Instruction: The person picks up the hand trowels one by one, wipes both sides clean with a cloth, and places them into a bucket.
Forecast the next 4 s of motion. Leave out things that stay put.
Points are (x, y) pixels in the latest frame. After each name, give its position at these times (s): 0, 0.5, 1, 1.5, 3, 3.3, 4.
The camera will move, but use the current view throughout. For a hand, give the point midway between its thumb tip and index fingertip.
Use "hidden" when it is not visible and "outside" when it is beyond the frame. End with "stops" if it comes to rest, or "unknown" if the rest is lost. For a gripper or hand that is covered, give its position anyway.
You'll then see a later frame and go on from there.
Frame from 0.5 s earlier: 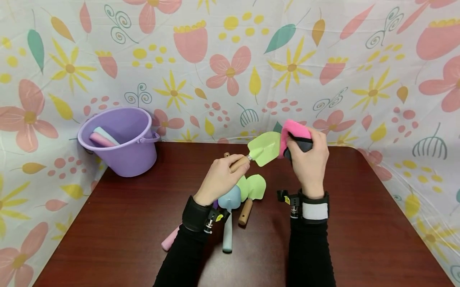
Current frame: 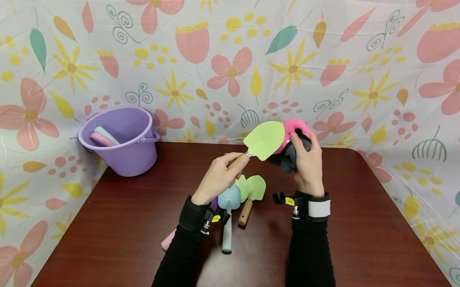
light green trowel with wooden handle: (254, 149) (252, 147) (249, 146) (247, 150) (254, 153) (252, 152) (243, 149)
pink and gray cloth: (292, 143) (265, 154) (264, 152) (276, 144) (265, 157) (265, 161) (276, 149)
left hand: (255, 160) (254, 160) (252, 157) (249, 161) (253, 162) (253, 162) (245, 161)
right hand: (301, 130) (282, 131) (282, 133) (291, 127) (287, 137) (287, 149) (298, 140)

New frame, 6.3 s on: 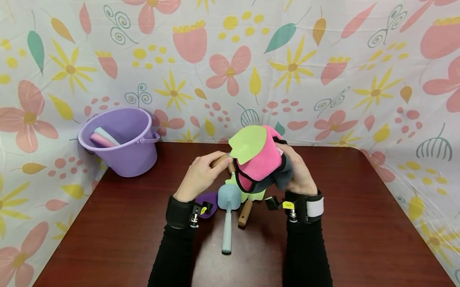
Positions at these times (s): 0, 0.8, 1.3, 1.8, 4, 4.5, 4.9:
light green trowel with wooden handle: (238, 151) (232, 162) (189, 146) (131, 119) hidden hidden hidden
pink and gray cloth: (264, 160) (279, 155) (303, 146) (300, 154) (289, 176) stops
left hand: (239, 161) (233, 168) (190, 152) (131, 121) unknown
right hand: (280, 147) (304, 145) (316, 130) (310, 145) (305, 170) (305, 169) (307, 166)

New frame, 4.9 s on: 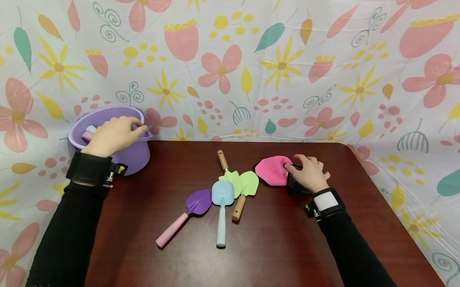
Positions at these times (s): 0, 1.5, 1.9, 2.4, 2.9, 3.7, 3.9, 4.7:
pink and gray cloth: (280, 172) (280, 172) (283, 173) (290, 166) (277, 156) (249, 148) (244, 153) (239, 153)
purple trowel with pink handle: (187, 214) (186, 211) (181, 198) (186, 177) (204, 157) (222, 144) (229, 147) (232, 153)
left hand: (153, 130) (186, 224) (180, 208) (190, 184) (209, 169) (228, 158) (234, 160) (238, 165)
right hand: (297, 161) (291, 167) (298, 166) (305, 157) (291, 146) (266, 140) (255, 144) (246, 148)

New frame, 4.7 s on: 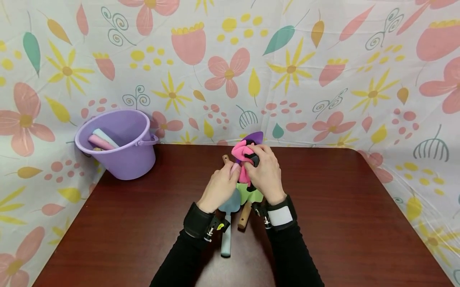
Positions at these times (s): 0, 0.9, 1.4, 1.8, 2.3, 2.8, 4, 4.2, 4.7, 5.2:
pink and gray cloth: (246, 159) (278, 153) (276, 152) (260, 155) (244, 163) (247, 162) (286, 158) (282, 156) (256, 161) (246, 165)
purple trowel with pink handle: (239, 159) (250, 167) (245, 162) (239, 156) (246, 141) (251, 141) (249, 162) (246, 160) (240, 156) (239, 150)
left hand: (245, 171) (252, 179) (248, 175) (243, 170) (243, 168) (246, 171) (250, 175) (248, 174) (243, 171) (243, 170)
right hand: (253, 153) (288, 145) (288, 145) (269, 150) (247, 157) (253, 153) (302, 146) (297, 144) (264, 149) (251, 156)

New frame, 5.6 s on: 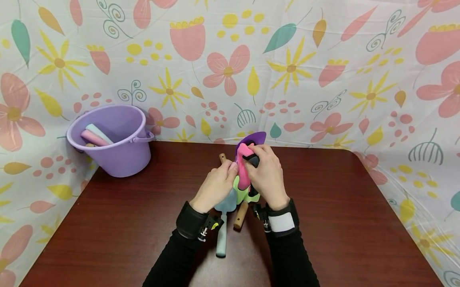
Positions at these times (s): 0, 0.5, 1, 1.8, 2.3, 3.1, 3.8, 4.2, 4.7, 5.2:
pink and gray cloth: (246, 163) (258, 159) (276, 156) (249, 165) (254, 163) (279, 151) (267, 160) (265, 161) (265, 165) (276, 156)
purple trowel with pink handle: (240, 149) (243, 160) (244, 154) (248, 154) (252, 163) (249, 159) (244, 153) (244, 155) (251, 163) (252, 169)
left hand: (243, 171) (246, 173) (247, 172) (247, 173) (249, 180) (248, 177) (245, 171) (246, 173) (250, 180) (251, 183)
right hand: (252, 154) (269, 147) (290, 145) (266, 148) (278, 148) (297, 142) (283, 147) (280, 147) (284, 150) (296, 148)

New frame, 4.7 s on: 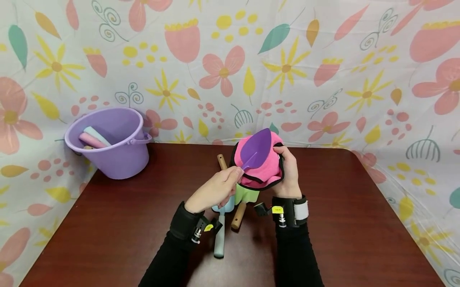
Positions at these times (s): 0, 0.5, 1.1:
pink and gray cloth: (261, 164) (272, 155) (288, 152)
purple trowel with pink handle: (247, 163) (249, 168) (235, 159)
right hand: (280, 149) (292, 147) (310, 144)

